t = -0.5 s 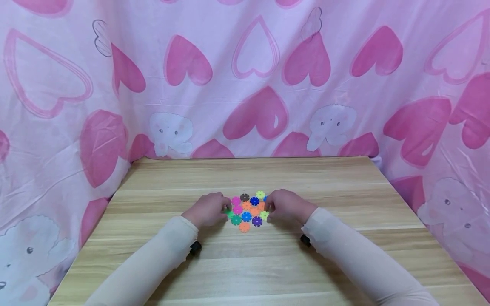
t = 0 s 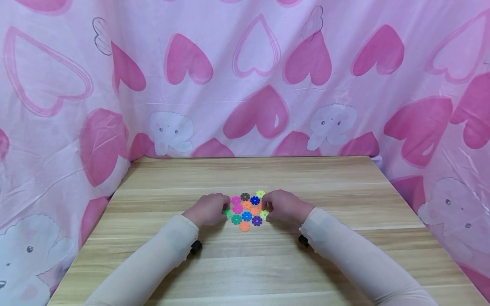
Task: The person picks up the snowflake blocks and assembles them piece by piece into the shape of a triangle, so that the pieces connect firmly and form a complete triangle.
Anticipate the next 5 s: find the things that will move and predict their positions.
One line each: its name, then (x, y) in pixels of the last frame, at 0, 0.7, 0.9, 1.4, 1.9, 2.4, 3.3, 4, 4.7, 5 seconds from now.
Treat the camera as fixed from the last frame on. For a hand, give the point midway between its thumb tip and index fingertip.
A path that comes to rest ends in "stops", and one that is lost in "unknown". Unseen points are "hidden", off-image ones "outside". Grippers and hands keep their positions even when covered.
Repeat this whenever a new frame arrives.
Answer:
light green snowflake block: (228, 213) (227, 214) (227, 214) (232, 203) (234, 193) (236, 194) stops
yellow snowflake block: (265, 215) (265, 215) (265, 214) (264, 208) (253, 197) (252, 192) (249, 199) (246, 195) stops
left hand: (228, 217) (228, 218) (228, 217) (232, 203) (234, 195) (235, 196) (238, 202) stops
right hand: (266, 218) (266, 219) (267, 219) (262, 213) (252, 199) (251, 195) (248, 201) (251, 199) (255, 223) (258, 225)

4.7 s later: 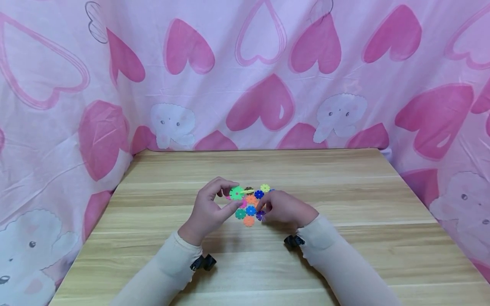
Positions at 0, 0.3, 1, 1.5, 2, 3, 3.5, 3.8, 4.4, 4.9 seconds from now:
light green snowflake block: (237, 194) (238, 194) (235, 191) (235, 191) (236, 191) (239, 196) (228, 199) stops
yellow snowflake block: (248, 191) (249, 192) (247, 189) (247, 188) (248, 190) (250, 194) (239, 197) stops
purple snowflake block: (260, 216) (263, 216) (260, 201) (259, 191) (260, 189) (259, 191) (248, 196) stops
right hand: (260, 219) (263, 221) (260, 206) (258, 188) (258, 187) (255, 191) (249, 193) (251, 190) (272, 189) (277, 202)

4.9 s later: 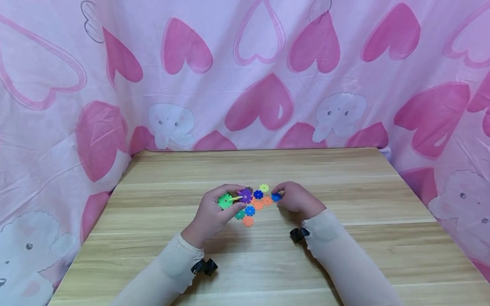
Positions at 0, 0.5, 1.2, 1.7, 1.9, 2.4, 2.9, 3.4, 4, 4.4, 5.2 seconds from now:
blue snowflake block: (276, 197) (281, 199) (263, 184) (257, 190) (256, 190) (253, 194) stops
orange snowflake block: (267, 201) (267, 201) (267, 201) (267, 201) (267, 201) (267, 201) (267, 201) (267, 201) (270, 206) (272, 207) (264, 185)
right hand: (276, 201) (281, 205) (263, 184) (257, 192) (256, 192) (254, 195) (255, 190) (267, 190) (270, 211) (272, 210) (264, 185)

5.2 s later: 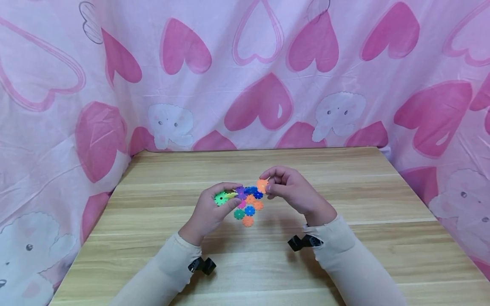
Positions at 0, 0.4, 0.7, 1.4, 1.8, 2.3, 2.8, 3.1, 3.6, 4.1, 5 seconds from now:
light green snowflake block: (221, 199) (222, 200) (222, 201) (217, 196) (212, 178) (216, 176) (224, 181) (226, 181) (228, 181) (234, 183) (239, 189)
yellow snowflake block: (231, 196) (232, 197) (233, 198) (227, 194) (221, 182) (221, 184) (227, 189) (229, 190) (231, 190) (235, 192) (239, 196)
purple snowflake block: (240, 193) (242, 194) (242, 196) (237, 192) (230, 187) (225, 194) (230, 200) (233, 201) (235, 200) (237, 201) (241, 203)
blue snowflake block: (250, 190) (251, 192) (251, 194) (247, 191) (238, 193) (229, 204) (230, 212) (234, 212) (236, 209) stops
orange snowflake block: (263, 185) (261, 188) (261, 189) (257, 190) (246, 198) (232, 212) (231, 220) (234, 220) stops
orange snowflake block: (258, 205) (258, 205) (258, 205) (258, 205) (258, 205) (258, 205) (259, 209) (261, 213) (262, 214) (254, 183) (251, 188)
left hand: (243, 193) (243, 195) (244, 197) (236, 189) (218, 177) (220, 174) (229, 180) (231, 181) (232, 182) (238, 185) (244, 190)
right hand: (263, 184) (262, 188) (263, 190) (258, 191) (251, 200) (255, 203) (261, 213) (263, 216) (265, 217) (254, 184) (249, 192)

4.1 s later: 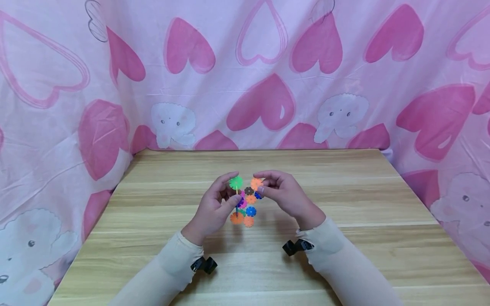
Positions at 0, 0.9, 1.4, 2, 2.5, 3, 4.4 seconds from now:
orange snowflake block: (257, 184) (254, 189) (253, 190) (252, 190) (246, 181) (248, 183) (248, 185)
yellow snowflake block: (265, 189) (265, 189) (265, 189) (265, 189) (265, 189) (267, 189) (272, 206)
right hand: (256, 184) (252, 192) (250, 193) (250, 193) (265, 179) (267, 194) (272, 212)

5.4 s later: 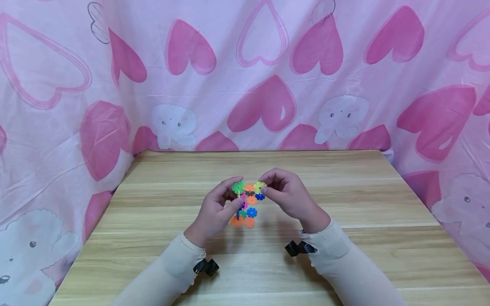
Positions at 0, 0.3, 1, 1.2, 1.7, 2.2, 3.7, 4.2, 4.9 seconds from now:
light green snowflake block: (239, 188) (232, 193) (233, 198) (233, 198) (223, 191) (225, 193) stops
purple snowflake block: (240, 205) (239, 212) (238, 216) (239, 217) (230, 211) (232, 212) stops
blue snowflake block: (237, 215) (238, 221) (236, 226) (237, 227) (230, 222) stops
orange snowflake block: (237, 220) (239, 228) (237, 232) (238, 233) (231, 228) stops
orange snowflake block: (249, 188) (244, 193) (242, 197) (242, 198) (234, 189) (235, 191) stops
yellow snowflake block: (260, 187) (254, 192) (251, 195) (251, 197) (242, 187) (244, 190) (246, 191) (247, 195) (245, 191)
orange snowflake block: (250, 223) (250, 223) (250, 223) (250, 223) (250, 223) (252, 226) (258, 190) (257, 195) (256, 190)
left hand: (244, 189) (242, 194) (243, 199) (243, 198) (232, 188) (234, 190) (240, 191) (245, 196) (242, 192)
right hand: (260, 187) (255, 190) (252, 194) (250, 195) (251, 207) (253, 231) (258, 192) (255, 195) (264, 191)

